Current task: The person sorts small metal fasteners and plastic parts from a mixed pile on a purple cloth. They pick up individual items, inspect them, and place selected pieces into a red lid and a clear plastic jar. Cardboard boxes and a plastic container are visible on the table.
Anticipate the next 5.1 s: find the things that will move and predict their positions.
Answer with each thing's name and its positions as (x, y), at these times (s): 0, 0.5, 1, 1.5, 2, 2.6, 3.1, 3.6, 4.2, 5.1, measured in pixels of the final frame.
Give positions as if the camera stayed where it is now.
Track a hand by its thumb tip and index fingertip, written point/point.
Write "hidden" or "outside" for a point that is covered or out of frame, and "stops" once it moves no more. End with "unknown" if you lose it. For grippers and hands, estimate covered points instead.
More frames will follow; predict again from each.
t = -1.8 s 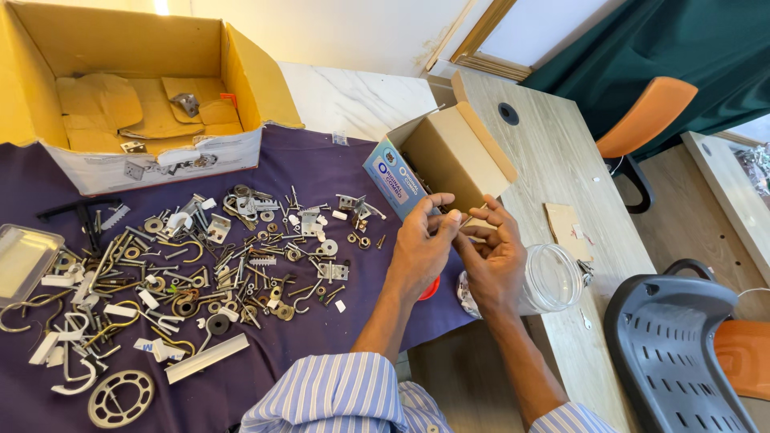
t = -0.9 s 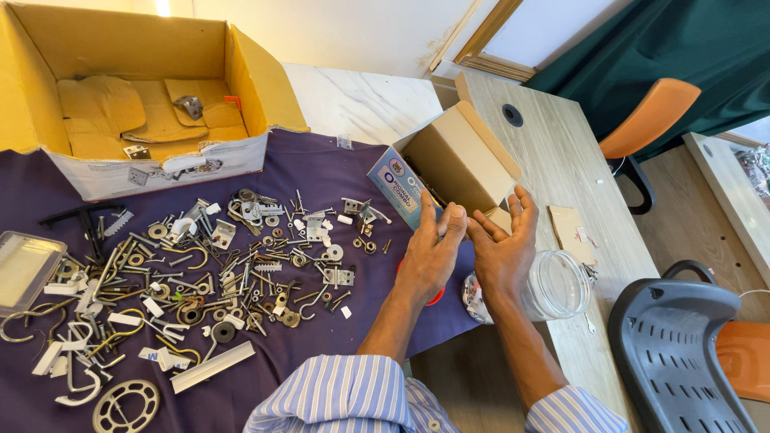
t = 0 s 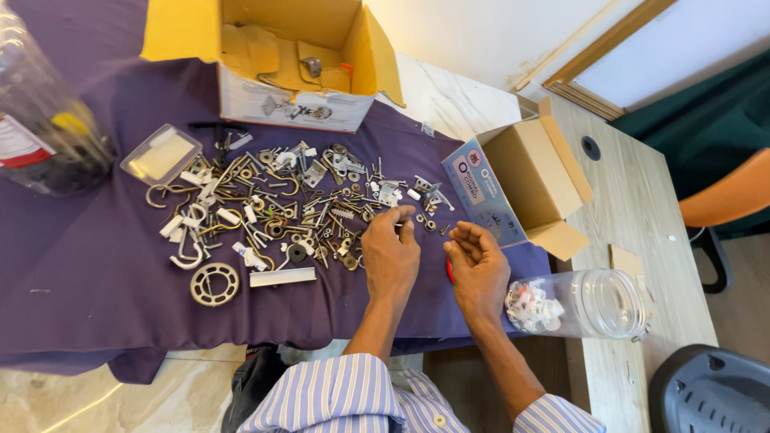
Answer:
silver bolt: hidden hidden hidden hidden (398, 256) (477, 228) (544, 202) hidden hidden hidden
left hand: (409, 221)/(410, 210) (335, 232)/(337, 218) (332, 250)/(332, 239) (330, 246)/(332, 236) (394, 240)/(398, 229) (471, 232)/(467, 211) (561, 233)/(531, 198) (542, 234)/(510, 197) (432, 226)/(438, 205) (388, 227)/(380, 199)
right hand: (448, 245)/(459, 226) (393, 253)/(405, 233) (387, 247)/(391, 245) (397, 242)/(397, 240) (407, 257)/(404, 246) (483, 241)/(482, 233) (549, 214)/(544, 213) (522, 211)/(524, 205) (443, 215)/(447, 203) (394, 209)/(407, 187)

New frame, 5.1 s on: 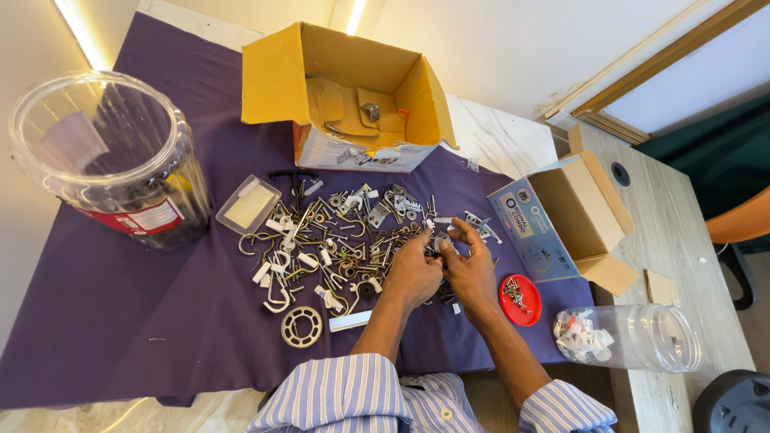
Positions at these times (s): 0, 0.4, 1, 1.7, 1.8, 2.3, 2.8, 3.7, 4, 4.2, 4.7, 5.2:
grey metal angle bracket: (434, 243) (434, 251) (417, 183) (393, 103) (366, 92) (331, 85) stops
small dark two-hole bracket: (473, 220) (473, 220) hidden hidden hidden hidden hidden (468, 226) (467, 231) (467, 229) (451, 220) (419, 198)
left hand: (437, 264)/(426, 233) (435, 259)/(427, 231) (419, 187)/(414, 178) (395, 106)/(373, 81) (395, 125)/(370, 89) (381, 173)/(357, 121) (418, 206)/(409, 165) (462, 243)/(459, 210) (462, 247)/(461, 209) (459, 241)/(459, 202) (454, 227)/(448, 201) (428, 207)/(416, 171)
right hand: (441, 245)/(452, 221) (444, 251)/(447, 245) (422, 185)/(422, 184) (408, 105)/(406, 97) (407, 113)/(409, 93) (421, 151)/(421, 140) (433, 228)/(429, 219) (465, 249)/(469, 235) (464, 247)/(466, 242) (467, 243)/(468, 237) (457, 228)/(459, 213) (441, 202)/(427, 194)

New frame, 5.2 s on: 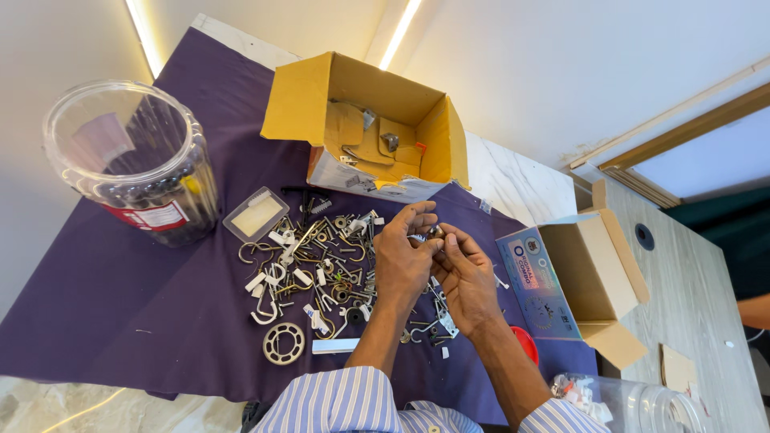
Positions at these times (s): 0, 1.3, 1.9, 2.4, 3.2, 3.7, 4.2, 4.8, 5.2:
small dark two-hole bracket: (432, 232) hidden hidden hidden hidden hidden (365, 170) stops
small white plastic clip: hidden hidden hidden hidden (362, 233) (424, 237) (514, 269) (642, 328) (700, 365)
left hand: (440, 242)/(432, 206) (342, 223)/(345, 155) (326, 263)/(317, 209) (342, 264)/(336, 227) (364, 245)/(351, 223) (424, 242)/(420, 227) (508, 265)/(514, 259) (640, 316)/(641, 309) (690, 354)/(716, 351)
right hand: (453, 238)/(441, 229) (401, 182)/(412, 146) (367, 230)/(371, 210) (350, 238)/(356, 221) (368, 245)/(371, 227) (427, 251)/(431, 239) (508, 278)/(517, 263) (632, 334)/(648, 333) (688, 371)/(707, 371)

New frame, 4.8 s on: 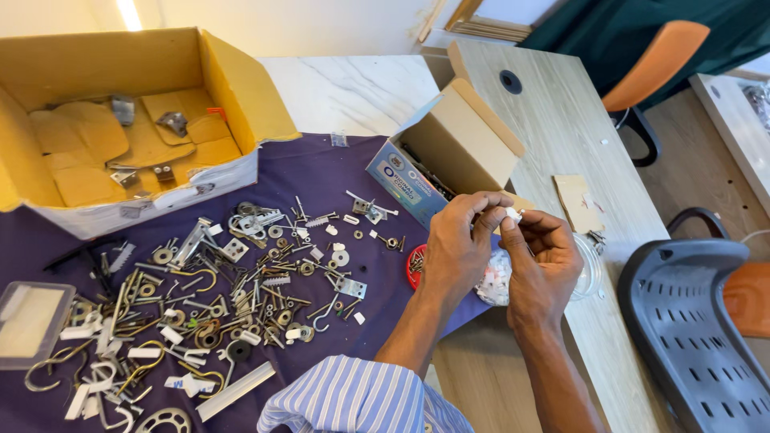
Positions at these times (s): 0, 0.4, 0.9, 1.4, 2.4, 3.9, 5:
small white plastic clip: (513, 215) (571, 224) (596, 234) hidden hidden hidden hidden
left hand: (504, 207)/(504, 198) (560, 219)/(580, 206) (557, 275)/(567, 260) (555, 262)/(560, 249) (446, 228)/(455, 211) (64, 408)/outside (105, 407)/(17, 390)
right hand: (507, 224)/(521, 214) (564, 232)/(579, 224) (592, 238)/(606, 239) (574, 251)/(592, 247) (462, 219)/(471, 216) (173, 310)/(164, 281) (51, 375)/(59, 346)

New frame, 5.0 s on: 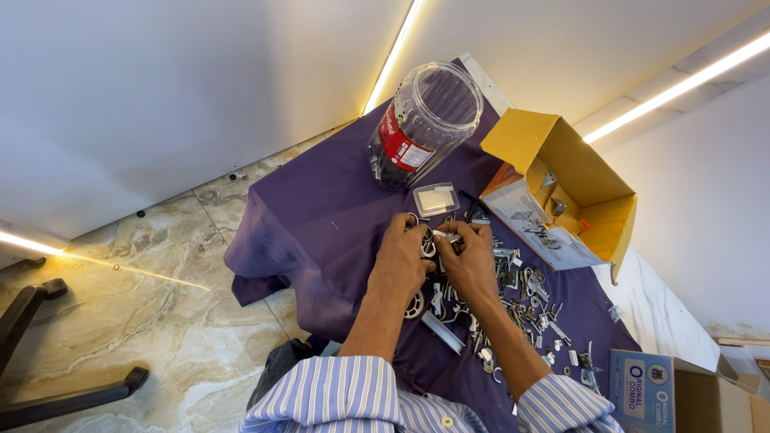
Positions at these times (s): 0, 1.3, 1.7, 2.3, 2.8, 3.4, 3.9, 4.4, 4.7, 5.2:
small white plastic clip: (440, 235) (533, 280) (587, 331) outside hidden hidden hidden hidden hidden hidden
left hand: (431, 270)/(426, 226) (532, 286)/(535, 270) (593, 331)/(593, 325) outside outside outside outside outside outside (607, 432)/(638, 422)
right hand: (435, 236)/(441, 230) (545, 291)/(526, 286) (587, 347)/(576, 333) outside outside outside outside outside outside (642, 423)/(662, 412)

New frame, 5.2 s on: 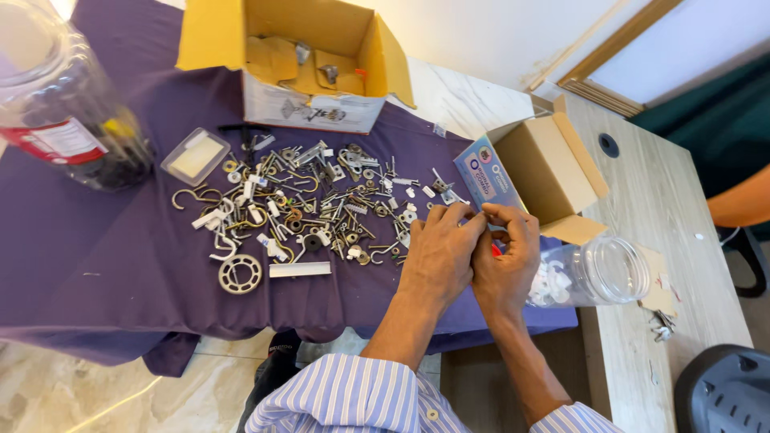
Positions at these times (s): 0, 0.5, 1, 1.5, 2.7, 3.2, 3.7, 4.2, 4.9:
oblong white plastic clip: hidden hidden hidden hidden (328, 205) (443, 207) (615, 205) hidden hidden
white plastic strip with blue print: (265, 241) (265, 241) hidden hidden (370, 202) (367, 215) (365, 228) stops
left hand: (468, 252)/(481, 226) (345, 249)/(347, 220) (259, 268)/(251, 254) (262, 252)/(252, 250) (329, 213)/(327, 199) (429, 211)/(436, 196) (582, 218)/(610, 191) (595, 252)/(619, 216) (583, 258)/(617, 216)
right hand: (482, 226)/(487, 207) (351, 237)/(354, 218) (277, 268)/(268, 252) (285, 273)/(267, 257) (357, 217)/(362, 204) (443, 212)/(442, 204) (604, 213)/(622, 206) (609, 233)/(625, 225) (605, 238)/(623, 228)

